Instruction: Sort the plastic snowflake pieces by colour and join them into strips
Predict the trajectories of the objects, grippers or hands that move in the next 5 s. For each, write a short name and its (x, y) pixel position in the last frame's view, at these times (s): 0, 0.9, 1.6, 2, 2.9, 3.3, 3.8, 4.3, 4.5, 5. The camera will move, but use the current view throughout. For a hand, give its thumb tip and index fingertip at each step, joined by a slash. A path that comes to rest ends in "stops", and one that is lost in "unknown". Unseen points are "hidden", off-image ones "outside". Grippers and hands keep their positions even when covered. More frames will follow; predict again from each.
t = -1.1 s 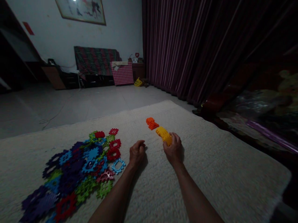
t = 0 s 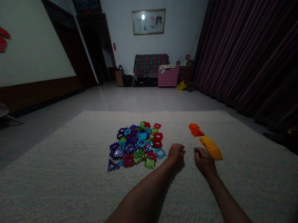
red square snowflake piece: (157, 144) (157, 144) (157, 143) (162, 144) stops
green snowflake piece: hidden hidden hidden hidden hidden (138, 127) (152, 129) (161, 132) stops
left hand: (182, 151)/(185, 148) (175, 164)/(177, 161) (170, 157)/(166, 147) (170, 158)/(171, 150) (139, 131)/(140, 127) (136, 128)/(138, 126) (151, 129)/(153, 127) (153, 125)/(153, 122) (147, 126)/(143, 119) (147, 128)/(145, 122)
right hand: (197, 152)/(193, 149) (191, 154)/(191, 149) (189, 148)/(187, 147) (189, 147)/(187, 146) (187, 146)/(185, 145) (187, 146)/(185, 145) (174, 146)/(172, 142) (177, 140)/(176, 137) (171, 140)/(169, 136) (170, 141)/(168, 138)

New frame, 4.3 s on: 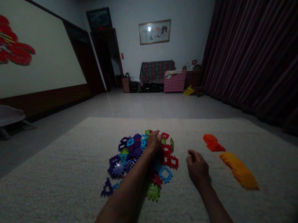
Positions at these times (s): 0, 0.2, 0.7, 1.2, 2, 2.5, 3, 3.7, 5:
green snowflake piece: (148, 133) (148, 133) (150, 134) (154, 135) (165, 133) (178, 146) stops
green snowflake piece: (124, 153) (124, 153) (124, 153) (124, 153) (124, 153) (125, 152) (125, 151) (126, 152) (133, 144)
green snowflake piece: (140, 177) (140, 177) (140, 177) (140, 177) (140, 177) (140, 177) (138, 177) (138, 162) (156, 155)
left hand: (159, 135)/(159, 132) (152, 136)/(148, 127) (152, 139)/(150, 131) (151, 138)/(152, 136) (162, 136)/(162, 134) (127, 149)/(128, 143) (128, 152)/(130, 146) (123, 148)/(127, 142) (132, 144)/(135, 138)
right hand: (190, 156)/(188, 151) (182, 156)/(179, 150) (181, 157)/(177, 152) (181, 157)/(177, 153) (183, 155)/(180, 150) (167, 157)/(163, 154) (141, 183)/(134, 168) (141, 164)/(139, 159) (154, 153)/(156, 148)

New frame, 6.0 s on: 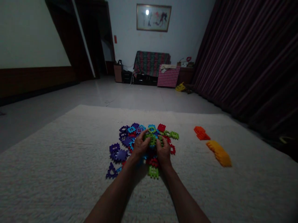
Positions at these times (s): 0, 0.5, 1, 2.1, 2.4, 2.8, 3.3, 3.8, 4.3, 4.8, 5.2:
green snowflake piece: (149, 138) (154, 139) hidden (182, 143) stops
green snowflake piece: (157, 141) (155, 140) hidden (183, 145) stops
left hand: (152, 138)/(149, 130) (155, 140)/(152, 133) (145, 136)/(144, 132) (137, 140)/(140, 137) (142, 141)/(143, 142) (139, 142)/(142, 141) (139, 142)/(141, 140) (139, 142)/(141, 139) (140, 142)/(141, 140) (137, 136)/(139, 135) (138, 134)/(140, 133)

